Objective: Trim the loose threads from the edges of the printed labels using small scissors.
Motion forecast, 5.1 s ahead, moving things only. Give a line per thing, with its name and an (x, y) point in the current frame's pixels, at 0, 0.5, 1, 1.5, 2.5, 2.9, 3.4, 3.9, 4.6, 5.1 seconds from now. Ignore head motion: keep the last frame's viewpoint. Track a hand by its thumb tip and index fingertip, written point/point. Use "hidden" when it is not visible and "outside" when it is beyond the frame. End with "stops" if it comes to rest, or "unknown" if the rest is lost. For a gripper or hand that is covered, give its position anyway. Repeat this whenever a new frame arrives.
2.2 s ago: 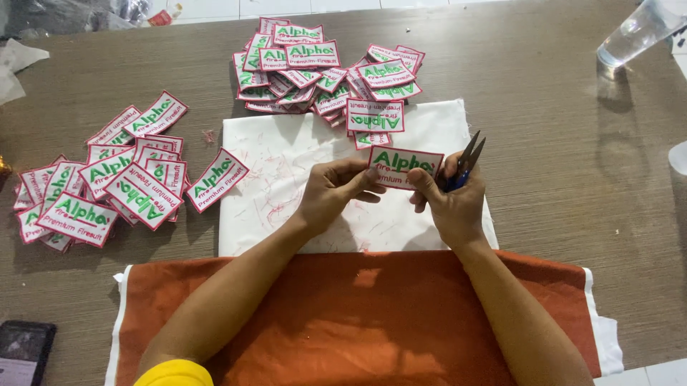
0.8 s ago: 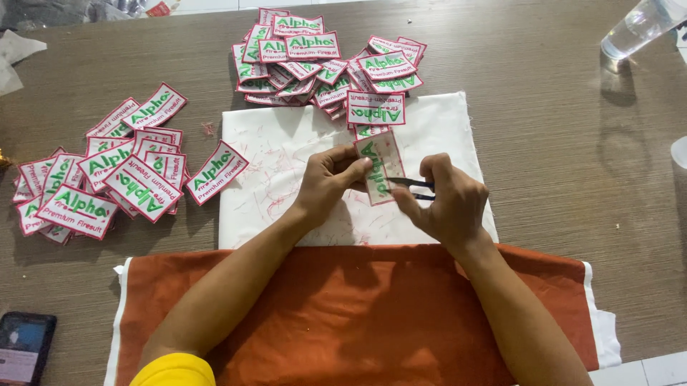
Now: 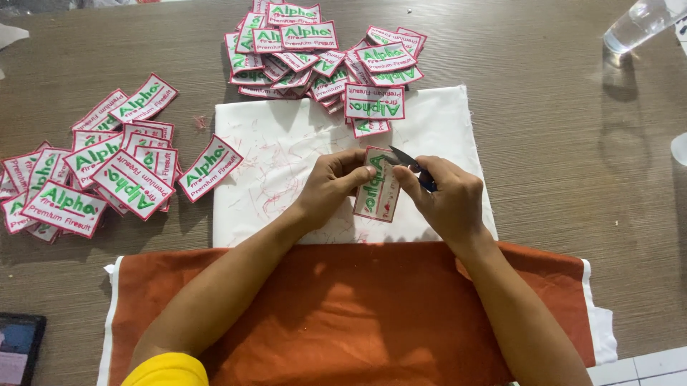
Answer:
red-bordered Alpha label: (379, 184) (379, 187) (383, 188) (384, 187) (429, 148) (406, 153) (406, 164) (396, 193) (402, 167) (395, 171)
small blue-handled thread snips: (414, 168) (415, 172) (426, 161) (432, 163) (489, 141) (458, 150) (410, 167) (410, 181) (445, 156) (434, 163)
left hand: (376, 166)/(384, 155) (377, 169)/(386, 158) (377, 172)/(386, 162) (377, 172)/(384, 162) (350, 149)/(337, 99) (374, 161)/(377, 148) (377, 163)/(382, 156) (383, 185)/(389, 177) (328, 127)/(318, 100) (370, 155)/(368, 144)
right hand: (396, 170)/(414, 167) (399, 170)/(418, 174) (420, 162)/(417, 170) (419, 158)/(432, 170) (461, 135)/(457, 140) (437, 142)/(439, 148) (392, 168)/(411, 176) (392, 179)/(396, 173) (419, 153)/(420, 168) (408, 162)/(411, 176)

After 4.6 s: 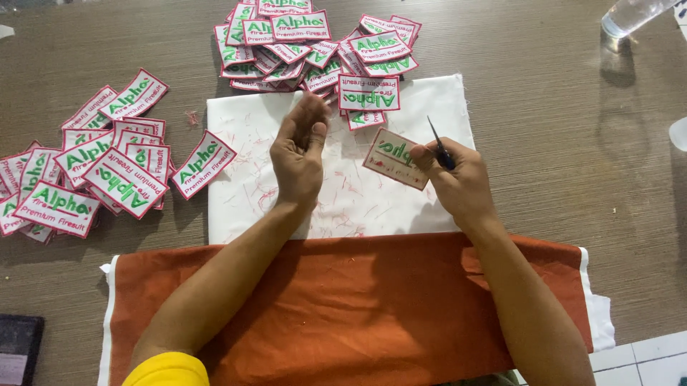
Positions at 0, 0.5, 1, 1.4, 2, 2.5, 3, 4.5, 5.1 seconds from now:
red-bordered Alpha label: (398, 160) (391, 164) (392, 154) (394, 154) (393, 145) (381, 154) (375, 154) (375, 174) (373, 183)
small blue-handled thread snips: (441, 148) (430, 155) (420, 157) (400, 162) (441, 148) (429, 151) (369, 209) (406, 166) (409, 167)
left hand: (321, 120)/(311, 93) (365, 148)/(363, 136) (361, 149)/(366, 145) (369, 155)/(372, 152) (318, 138)/(313, 89) (370, 154)/(372, 151) (366, 149)/(377, 146) (365, 155)/(371, 145) (370, 158)/(381, 151)
right hand: (415, 145)/(416, 160) (404, 154)/(407, 169) (411, 158)/(435, 153) (384, 164)/(412, 157) (423, 147)/(432, 143) (413, 150)/(418, 146) (375, 199)/(368, 194) (393, 172)/(414, 155) (392, 168)/(413, 158)

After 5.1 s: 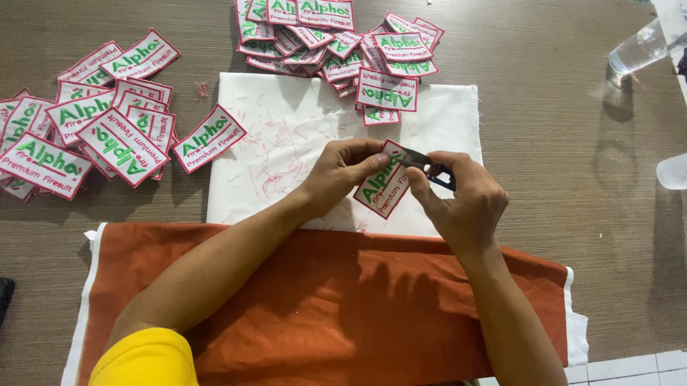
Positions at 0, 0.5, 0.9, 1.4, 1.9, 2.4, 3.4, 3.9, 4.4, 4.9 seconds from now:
red-bordered Alpha label: (386, 179) (440, 150) (455, 146) (438, 152) (428, 164) (415, 206) (394, 168) (402, 164) (407, 164) (409, 165)
small blue-handled thread snips: (428, 167) (490, 157) (507, 153) (490, 157) (476, 160) (442, 179) (419, 163) (423, 161) (421, 162) (431, 160)
left hand: (388, 153)/(398, 149) (404, 203)/(414, 203) (380, 139)/(395, 139) (392, 149)/(394, 165) (405, 178)/(411, 151) (405, 190)/(411, 181) (384, 156)/(386, 142) (391, 158)/(391, 143) (392, 161)/(396, 145) (395, 162)/(401, 149)
right hand: (412, 166)/(432, 159) (473, 138)/(465, 155) (488, 136)/(478, 153) (470, 141)/(460, 158) (453, 145)/(447, 156) (405, 176)/(420, 161) (405, 162)/(425, 156) (407, 163)/(434, 155) (409, 161)/(434, 151) (414, 160)/(439, 149)

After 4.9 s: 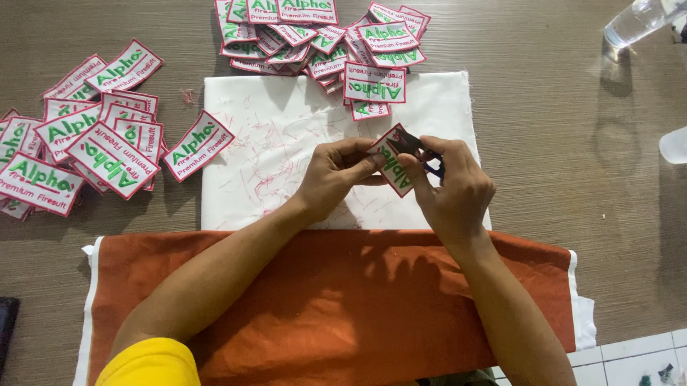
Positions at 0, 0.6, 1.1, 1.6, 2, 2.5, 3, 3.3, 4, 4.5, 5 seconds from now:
red-bordered Alpha label: (398, 160) (398, 157) (398, 155) (395, 169) (393, 175) (394, 178) (380, 162) (376, 162) (379, 164) (377, 156) (372, 148)
small blue-handled thread snips: (420, 153) (413, 154) (414, 155) (419, 162) (414, 165) (439, 156) (437, 154) (418, 161) (419, 169) (429, 174) (453, 153)
left hand: (384, 157)/(389, 144) (382, 152)/(386, 133) (387, 155)/(391, 137) (379, 156)/(386, 147) (380, 159)/(384, 153) (378, 161)/(383, 154) (385, 161)/(384, 149) (381, 160)/(381, 144) (388, 171)/(385, 138) (383, 164)/(377, 128) (378, 152)/(373, 132)
right hand: (403, 155)/(428, 142) (399, 156)/(422, 148) (400, 155)/(424, 144) (401, 158)/(417, 151) (398, 166)/(414, 156) (420, 149)/(430, 145) (424, 154)/(436, 149) (403, 164)/(427, 152) (402, 172)/(417, 163) (401, 176)/(414, 160) (415, 155)/(416, 162)

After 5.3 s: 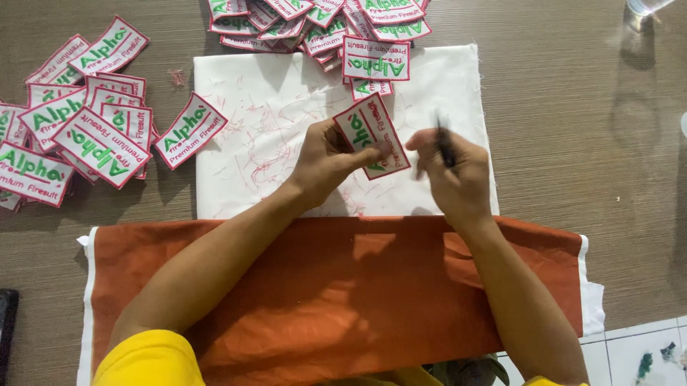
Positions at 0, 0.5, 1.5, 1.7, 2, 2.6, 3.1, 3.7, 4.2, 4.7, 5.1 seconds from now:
small blue-handled thread snips: (444, 143) (409, 143) (404, 134) (404, 134) (438, 127) (407, 140) (405, 146) (413, 142) (410, 139) (410, 142) (437, 125)
left hand: (389, 154)/(382, 128) (378, 144)/(369, 118) (385, 145)/(376, 116) (389, 146)/(381, 119) (392, 157)/(385, 127) (385, 150)/(378, 126) (386, 155)/(379, 130) (387, 156)/(383, 132) (389, 153)/(384, 131) (382, 146)/(375, 123) (382, 144)/(378, 125)
right hand: (421, 134)/(410, 146) (411, 137)/(406, 165) (417, 133)/(412, 169) (417, 132)/(412, 170) (418, 140)/(410, 135) (410, 141)/(407, 164) (418, 142)/(412, 171) (428, 135)/(417, 173) (425, 134)/(419, 174) (424, 134)/(418, 177) (452, 121)/(433, 156)

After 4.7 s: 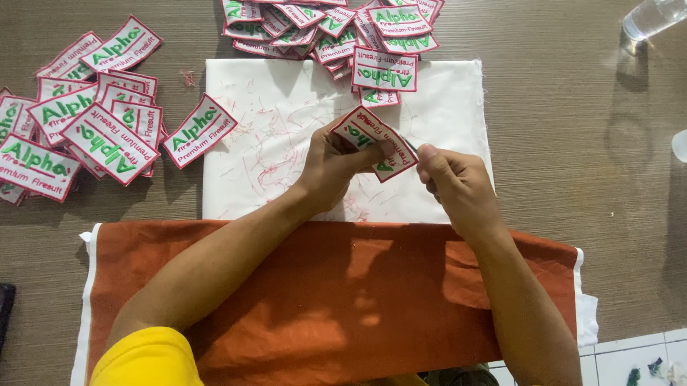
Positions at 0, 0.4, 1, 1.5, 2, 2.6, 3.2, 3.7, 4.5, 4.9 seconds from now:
red-bordered Alpha label: (375, 144) (376, 142) (386, 143) (391, 140) (407, 182) (396, 170) (417, 146) (398, 130) (406, 119) (411, 128)
small blue-handled thread snips: (415, 150) (443, 135) (437, 151) (444, 145) (436, 152) (440, 143) (465, 128) (425, 140) (423, 144) (427, 146)
left hand: (388, 153)/(382, 130) (388, 151)/(385, 133) (383, 128)/(377, 109) (375, 124)/(378, 116) (400, 158)/(401, 155) (386, 124)/(389, 117) (404, 161)/(404, 162) (381, 144)/(388, 125) (386, 142)/(388, 123) (389, 147)/(394, 125)
right hand: (430, 143)/(423, 184) (458, 132)/(437, 165) (417, 152)/(412, 164) (427, 139)/(414, 158) (413, 149)/(414, 151) (416, 147)/(417, 151) (441, 126)/(443, 130) (418, 147)/(437, 125) (415, 147)/(433, 132) (415, 147)/(436, 135)

